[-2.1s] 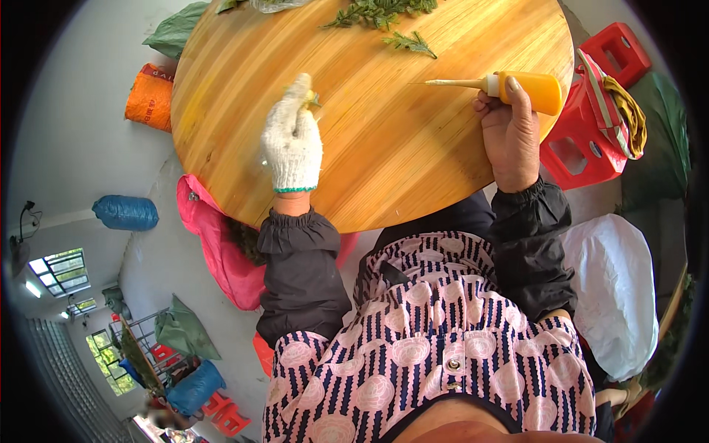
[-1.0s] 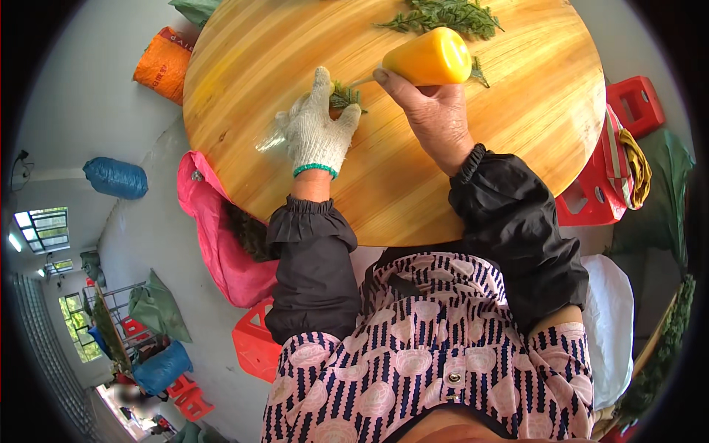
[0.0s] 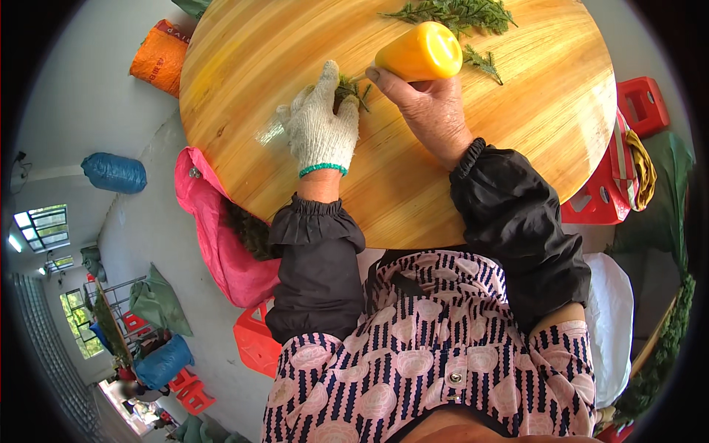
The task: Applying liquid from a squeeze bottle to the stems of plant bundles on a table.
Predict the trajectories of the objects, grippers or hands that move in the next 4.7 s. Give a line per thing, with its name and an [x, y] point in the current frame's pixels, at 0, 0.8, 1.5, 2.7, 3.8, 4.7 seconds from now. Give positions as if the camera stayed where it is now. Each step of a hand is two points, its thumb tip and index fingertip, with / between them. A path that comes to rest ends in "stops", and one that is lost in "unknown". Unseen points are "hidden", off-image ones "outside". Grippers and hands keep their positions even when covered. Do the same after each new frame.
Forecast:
yellow squeeze bottle: [418, 54] [416, 60] [428, 64] [532, 104] [569, 139] [570, 139]
green leafy sprig: [481, 62] [481, 62] [481, 62] [481, 62] [468, 62] [427, 111]
left hand: [349, 100]/[330, 69] [357, 104]/[334, 73] [347, 100]/[334, 71] [335, 94]/[336, 75] [420, 59]/[422, 28] [381, 110]/[376, 75]
right hand: [371, 77]/[378, 66] [370, 89]/[376, 74] [381, 92]/[386, 78] [506, 94]/[507, 84] [561, 126]/[555, 119] [559, 126]/[553, 119]

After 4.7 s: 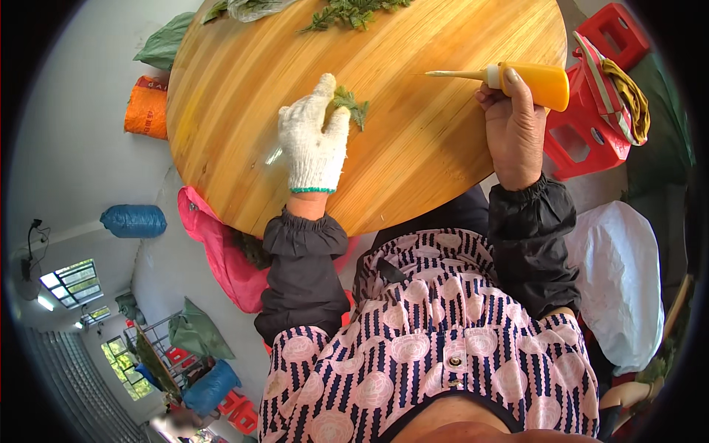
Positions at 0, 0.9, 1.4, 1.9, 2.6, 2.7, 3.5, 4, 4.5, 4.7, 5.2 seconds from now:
yellow squeeze bottle: [531, 83] [515, 85] [493, 95] [477, 85] [450, 68] [450, 67] [454, 83] [463, 90] [459, 98] [465, 103] hidden
green leafy sprig: [350, 104] [362, 99] [376, 96] [377, 93] [379, 95] [380, 94] stops
left hand: [336, 112]/[321, 82] [356, 99]/[355, 70] [378, 101]/[363, 75] [380, 104]/[355, 69] [373, 101]/[348, 63] [375, 101]/[348, 62] [381, 101]/[357, 67] [374, 103]/[366, 74] [371, 103]/[370, 76] stops
right hand: [513, 72]/[506, 67] [483, 78]/[478, 69] [443, 97]/[460, 71] [433, 85]/[437, 81] [402, 86]/[408, 70] [400, 86]/[407, 68] [405, 100]/[415, 89] [409, 109]/[421, 82] [411, 114]/[423, 83] [415, 118]/[429, 85] unknown

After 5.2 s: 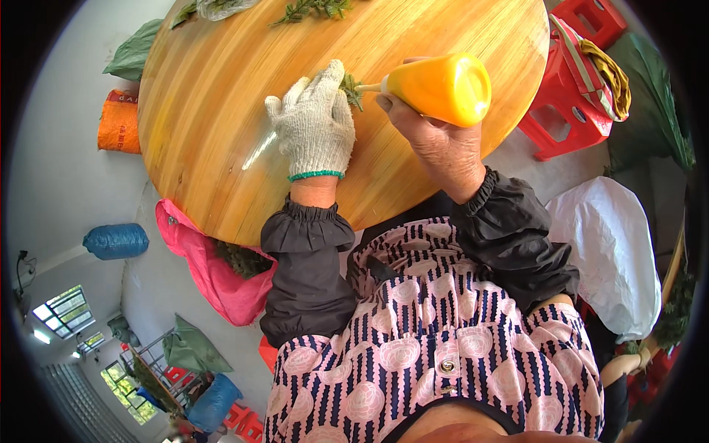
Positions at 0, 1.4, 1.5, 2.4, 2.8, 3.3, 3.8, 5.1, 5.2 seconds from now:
yellow squeeze bottle: hidden [442, 118] [447, 122] [510, 83] [513, 76] [504, 70] [506, 71] [405, 49] [405, 51]
green leafy sprig: hidden hidden hidden hidden hidden [272, 57] [300, 91] [328, 80] [328, 81]
left hand: [337, 94]/[338, 69] [337, 94]/[336, 70] [339, 93]/[338, 69] [226, 254]/[216, 238] [217, 107]/[212, 80] [273, 69]/[259, 48] [278, 100]/[265, 63] [343, 99]/[309, 49] [344, 100]/[309, 50]

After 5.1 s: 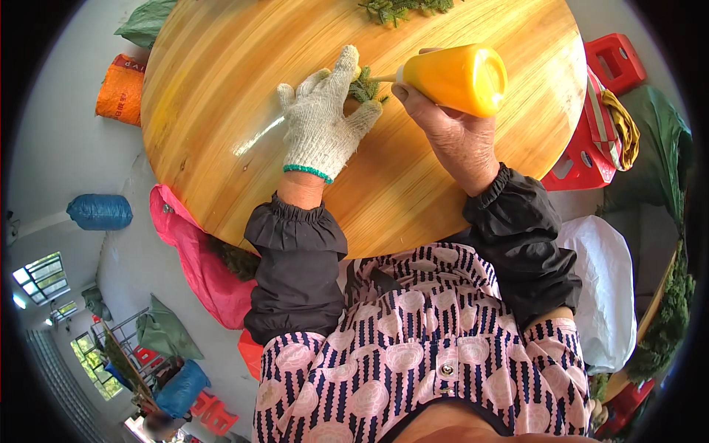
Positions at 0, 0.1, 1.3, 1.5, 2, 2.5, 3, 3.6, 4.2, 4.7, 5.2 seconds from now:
yellow squeeze bottle: [454, 79] [454, 82] [458, 113] [458, 120] [455, 140] [474, 141] [427, 44] [416, 41] [407, 39] stops
green leafy sprig: [366, 89] [366, 89] [370, 95] [369, 94] [368, 96] [365, 91] [358, 99] [335, 88] [389, 116] [479, 199] hidden
left hand: [374, 109]/[351, 52] [374, 110]/[351, 53] [355, 102]/[365, 65] [357, 100]/[367, 65] [356, 99]/[362, 67] [352, 94]/[358, 62] [339, 103]/[358, 62] [335, 91]/[334, 67] [364, 117]/[374, 89] [468, 213]/[471, 148] [480, 229]/[509, 186]
right hand: [399, 99]/[411, 62] [399, 103]/[410, 66] [399, 125]/[414, 95] [400, 129]/[425, 88] [393, 146]/[422, 103] [415, 141]/[437, 110] [454, 53]/[455, 38] [417, 51]/[411, 34] [404, 114]/[409, 99] [480, 207]/[486, 197] [489, 240]/[498, 221]

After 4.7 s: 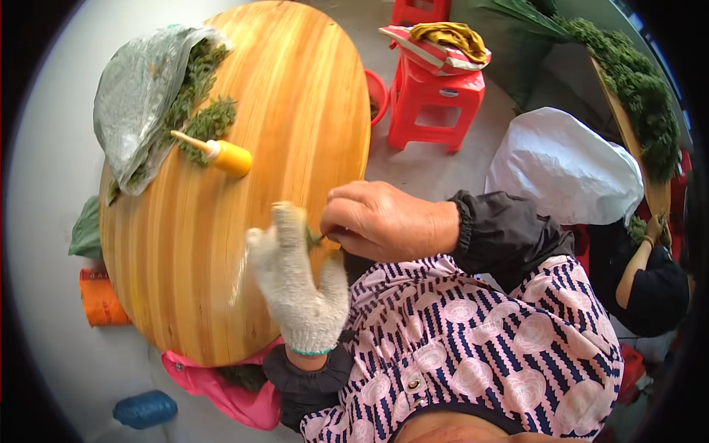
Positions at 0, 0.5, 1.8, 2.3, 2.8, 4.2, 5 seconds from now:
yellow squeeze bottle: [227, 156] [227, 156] [227, 156] [227, 156] [227, 156] [204, 175] [203, 201]
left hand: [330, 249]/[277, 211] [371, 245]/[356, 195] [214, 378]/[205, 367] [235, 359]/[228, 346] [249, 337]/[244, 326] [215, 384]/[206, 376] [213, 202]/[209, 197]
right hand: [337, 236]/[329, 228] [385, 247]/[375, 228] [429, 210]/[438, 208] [392, 216]/[386, 212] [297, 176]/[290, 168] [209, 174]/[208, 161] [223, 194]/[180, 196]

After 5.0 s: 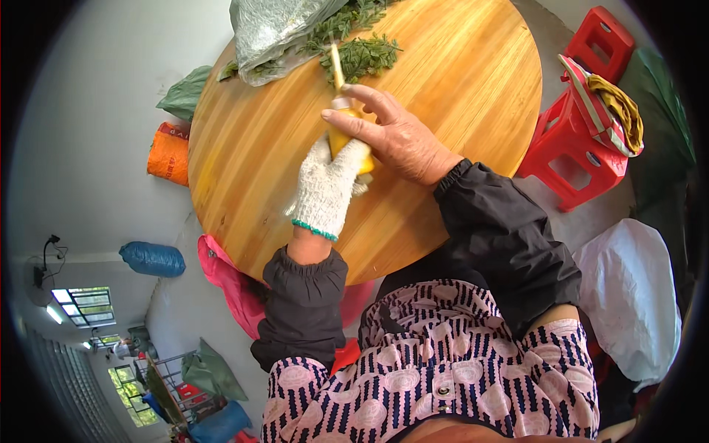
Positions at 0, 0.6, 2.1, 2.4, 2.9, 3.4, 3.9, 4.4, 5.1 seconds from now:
yellow squeeze bottle: [348, 133] [437, 82] [436, 71] [411, 78] [358, 90] [357, 93] [359, 92] [361, 98] [372, 100]
left hand: [358, 141]/[352, 132] [323, 96]/[314, 66] [335, 142]/[309, 104] [339, 140]/[313, 111] [343, 146]/[310, 116] [343, 146]/[314, 117] [344, 146]/[320, 118] [345, 151]/[331, 123] [343, 149]/[331, 122]
right hand: [368, 137]/[328, 117] [401, 90]/[425, 45] [414, 83]/[405, 84] [378, 97]/[377, 82] [326, 128]/[331, 114] [328, 132]/[330, 115] [328, 130]/[334, 120] [333, 136]/[336, 123] [342, 140]/[339, 111]

